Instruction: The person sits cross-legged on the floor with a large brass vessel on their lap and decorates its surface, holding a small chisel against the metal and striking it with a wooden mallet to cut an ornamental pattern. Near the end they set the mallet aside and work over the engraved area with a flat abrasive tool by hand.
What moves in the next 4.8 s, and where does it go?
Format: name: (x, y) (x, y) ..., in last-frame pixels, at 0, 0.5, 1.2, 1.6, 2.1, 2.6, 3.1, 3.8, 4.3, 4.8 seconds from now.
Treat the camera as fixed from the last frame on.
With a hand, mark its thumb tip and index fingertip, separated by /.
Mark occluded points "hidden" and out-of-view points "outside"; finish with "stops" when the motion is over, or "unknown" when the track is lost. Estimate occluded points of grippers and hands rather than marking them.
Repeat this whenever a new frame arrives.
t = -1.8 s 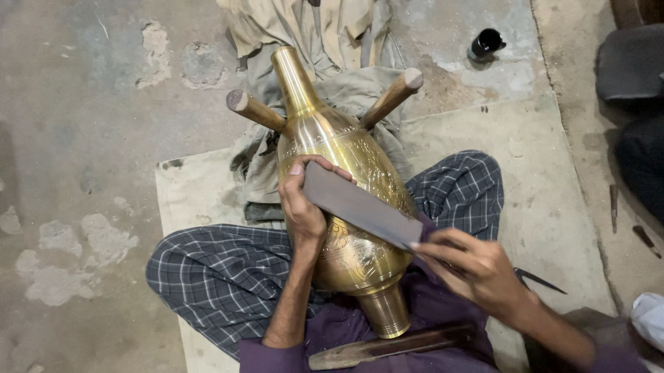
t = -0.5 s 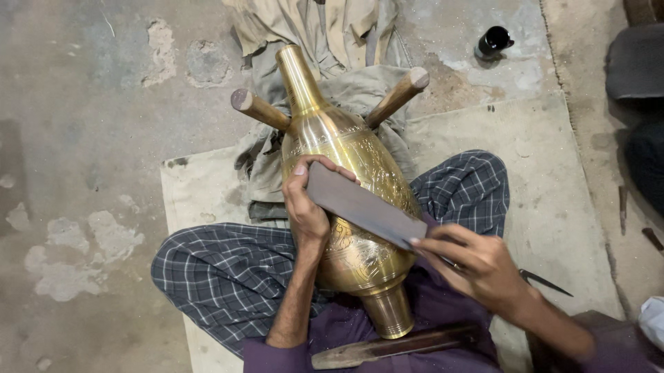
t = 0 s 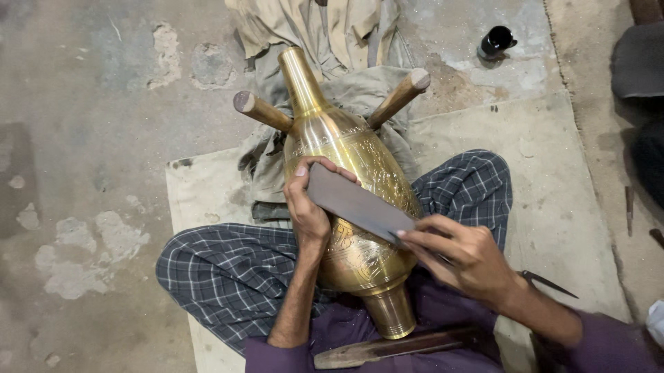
small thin steel chisel: (425, 249) (423, 248) (446, 262) (450, 264) (442, 257) (429, 250) (428, 247) (447, 263) (433, 257) (425, 251)
right hand: (416, 253)/(406, 238) (415, 254)/(406, 238) (431, 261)/(421, 244) (434, 264)/(424, 246) (429, 259)/(419, 243) (419, 252)/(409, 235) (420, 252)/(411, 235) (432, 266)/(420, 246) (420, 262)/(410, 242) (418, 257)/(407, 239)

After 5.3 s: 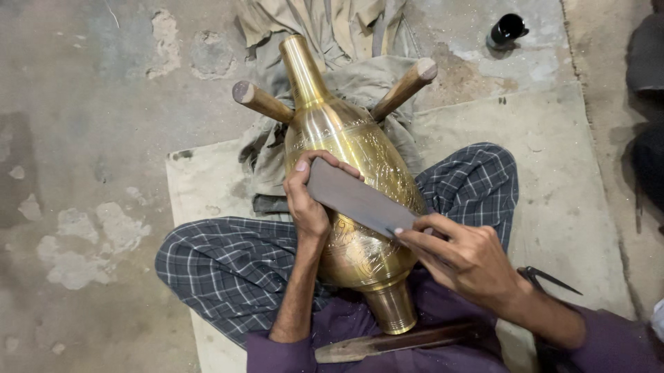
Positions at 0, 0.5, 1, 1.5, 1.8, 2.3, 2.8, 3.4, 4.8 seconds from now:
small thin steel chisel: (424, 247) (430, 254) (445, 261) (454, 267) (424, 247) (433, 253) (443, 260) (440, 257) (422, 247)
right hand: (417, 255)/(404, 234) (420, 256)/(406, 238) (429, 265)/(417, 243) (433, 264)/(423, 248) (415, 252)/(406, 234) (424, 256)/(413, 238) (426, 263)/(416, 245) (425, 260)/(415, 243) (412, 250)/(402, 231)

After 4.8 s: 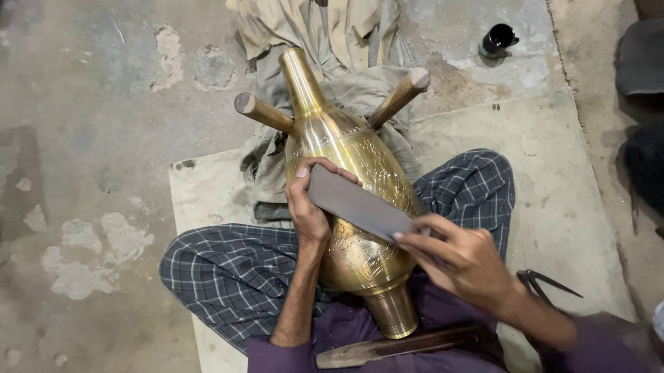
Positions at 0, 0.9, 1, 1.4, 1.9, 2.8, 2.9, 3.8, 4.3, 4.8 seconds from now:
small thin steel chisel: (422, 252) (421, 251) (419, 248) (422, 246) (421, 248) (422, 245) (443, 259) (447, 262) (457, 268) (457, 268)
right hand: (412, 255)/(402, 236) (413, 256)/(402, 237) (410, 253)/(399, 235) (414, 251)/(404, 234) (414, 253)/(403, 235) (412, 251)/(402, 233) (427, 262)/(417, 243) (429, 262)/(420, 247) (435, 267)/(426, 250) (437, 267)/(428, 250)

